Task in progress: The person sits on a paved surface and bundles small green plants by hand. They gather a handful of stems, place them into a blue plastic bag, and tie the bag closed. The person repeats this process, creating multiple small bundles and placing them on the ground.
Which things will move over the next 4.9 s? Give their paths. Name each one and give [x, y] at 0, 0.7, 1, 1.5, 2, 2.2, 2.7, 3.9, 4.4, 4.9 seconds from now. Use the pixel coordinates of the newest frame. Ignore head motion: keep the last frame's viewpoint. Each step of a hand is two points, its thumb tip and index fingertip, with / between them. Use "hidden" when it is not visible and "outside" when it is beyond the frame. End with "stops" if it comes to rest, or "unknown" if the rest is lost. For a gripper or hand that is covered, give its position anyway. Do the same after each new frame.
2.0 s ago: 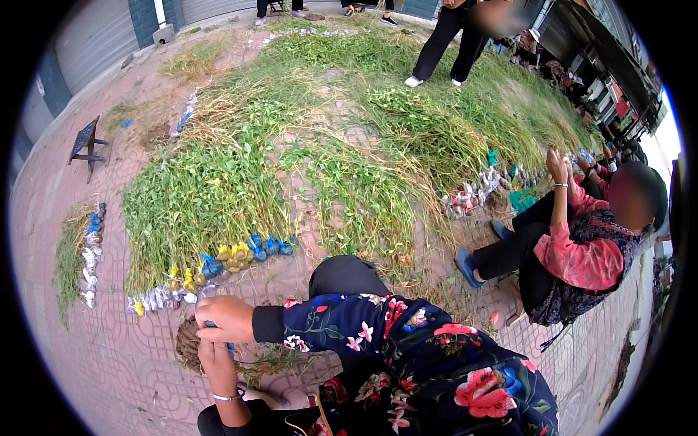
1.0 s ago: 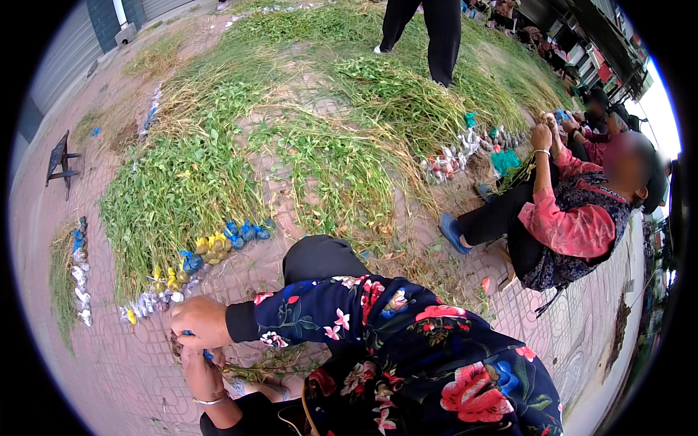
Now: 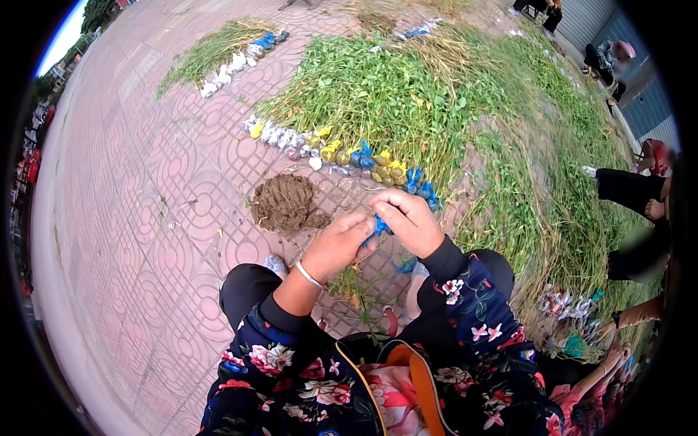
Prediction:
plant bundle with blue-wrapped root ball: [378, 226] [384, 225] [382, 221] [385, 225] [389, 219] [392, 212] [380, 226] [385, 214] [377, 229] [380, 227]
left hand: [372, 222]/[376, 234] [379, 228]/[377, 238] [368, 218]/[374, 231] [374, 224]/[386, 229] [376, 224]/[378, 226] [377, 225]/[374, 223] [379, 238]/[376, 227] [378, 225]/[380, 235] [383, 235]/[385, 244] [380, 236]/[373, 232]
right hand: [378, 207]/[374, 206] [382, 207]/[373, 204] [373, 228]/[370, 199] [373, 222]/[372, 218] [375, 210]/[377, 211] [378, 206]/[379, 209] [376, 206]/[377, 214] [375, 218]/[374, 208] [377, 214]/[383, 219] [379, 208]/[388, 217]

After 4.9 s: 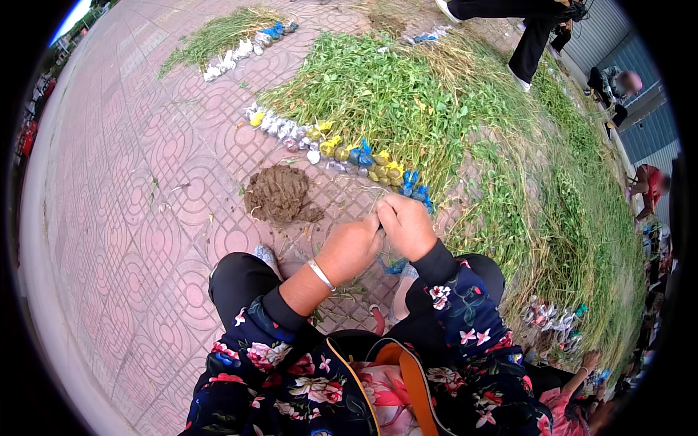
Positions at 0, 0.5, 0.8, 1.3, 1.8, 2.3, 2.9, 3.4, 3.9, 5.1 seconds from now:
plant bundle with blue-wrapped root ball: [380, 225] [383, 210] [385, 219] [383, 222] [385, 217] [381, 218] [384, 214] [381, 216] stops
left hand: [379, 233]/[372, 229] [373, 219]/[371, 228] [378, 224]/[377, 238] [378, 228]/[378, 237] [380, 221]/[387, 234] [379, 232]/[382, 235] [371, 232]/[368, 226] [377, 225]/[377, 232] [380, 226]/[381, 235] [370, 218]/[379, 231]
right hand: [380, 205]/[387, 215] [377, 214]/[376, 190] [375, 216]/[374, 209] [380, 205]/[377, 217] [391, 195]/[382, 190] [376, 206]/[377, 206] [373, 207]/[375, 209] [387, 205]/[376, 195] [380, 204]/[375, 210] [384, 205]/[373, 194]

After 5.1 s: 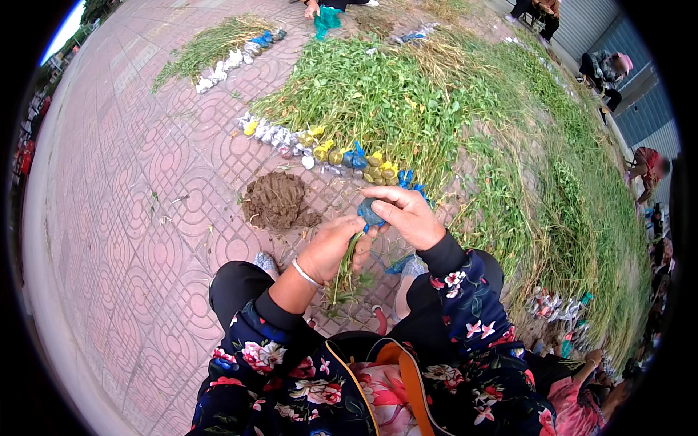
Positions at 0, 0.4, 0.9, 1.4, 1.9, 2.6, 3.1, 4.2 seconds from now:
right hand: [375, 206]/[364, 195] [374, 205]/[369, 195] [372, 205]/[367, 199] [388, 194]/[370, 194] [380, 207]/[365, 203] [375, 210]/[365, 205] [373, 208]/[367, 204] [363, 212]/[361, 204]

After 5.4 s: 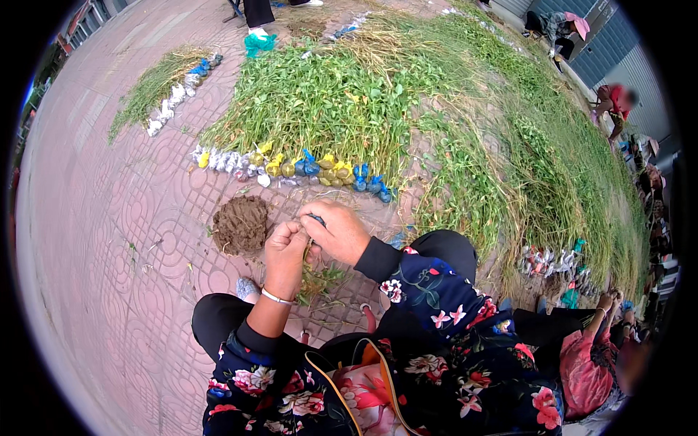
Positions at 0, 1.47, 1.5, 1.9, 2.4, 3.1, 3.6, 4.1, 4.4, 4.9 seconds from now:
plant bundle with blue-wrapped root ball: [315, 221] [319, 222] [319, 225] [325, 226] [323, 229] [323, 234] [322, 235] [318, 227] stops
left hand: [306, 228]/[310, 231] [310, 228]/[307, 227] [312, 228]/[308, 228] [320, 233]/[320, 231] [325, 239]/[323, 231] [321, 245]/[319, 231] [323, 244]/[319, 236] [315, 228]/[314, 229] [317, 231]/[317, 232] [318, 235]/[318, 228]
right hand: [308, 219]/[308, 217] [319, 204]/[306, 193] [318, 209]/[305, 196] [309, 221]/[316, 221] [314, 206]/[327, 217] [315, 207]/[329, 220] [312, 214]/[323, 225] [313, 215]/[307, 208] [309, 224]/[311, 219] [311, 214]/[316, 216]

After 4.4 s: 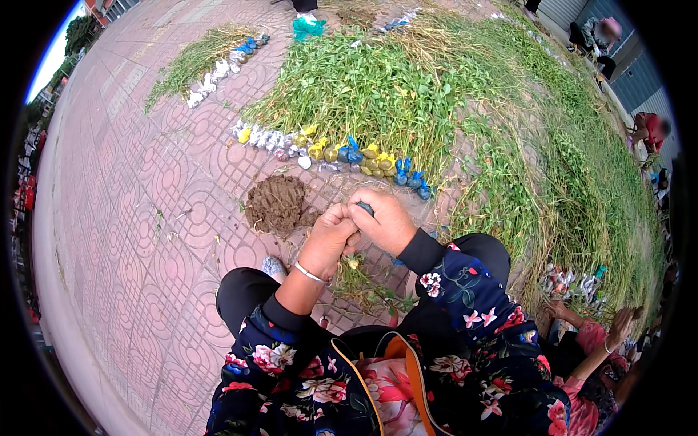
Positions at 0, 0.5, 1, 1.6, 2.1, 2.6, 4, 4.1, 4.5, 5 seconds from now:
right hand: [353, 210]/[355, 205] [356, 200]/[359, 203] [357, 200]/[363, 206] [358, 210]/[349, 187] [353, 210]/[350, 198] [359, 201]/[359, 198] [365, 200]/[353, 180] [361, 208]/[349, 190] [359, 200]/[359, 202] [361, 197]/[360, 203]

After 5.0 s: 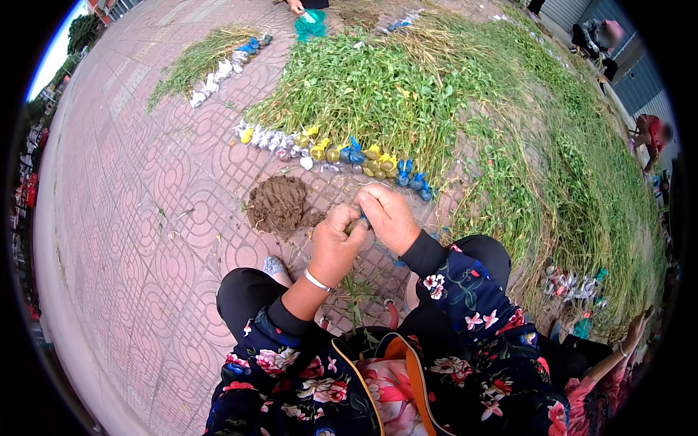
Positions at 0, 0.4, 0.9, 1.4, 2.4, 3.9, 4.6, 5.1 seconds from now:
plant bundle with blue-wrapped root ball: [361, 221] [362, 219] [362, 203] [370, 215] [368, 210] [453, 120] [457, 127] [439, 173]
left hand: [361, 226]/[358, 222] [362, 226]/[359, 219] [354, 212]/[351, 212] [361, 218]/[361, 221] [360, 219]/[362, 222] [322, 205]/[319, 192] [334, 221]/[333, 212] [338, 230]/[339, 221]
right hand: [364, 198]/[362, 204] [363, 198]/[365, 205] [381, 176]/[364, 175] [356, 214]/[356, 209] [355, 210]/[359, 209] [467, 93]/[454, 101] [453, 139]/[451, 138] [438, 182]/[433, 181]

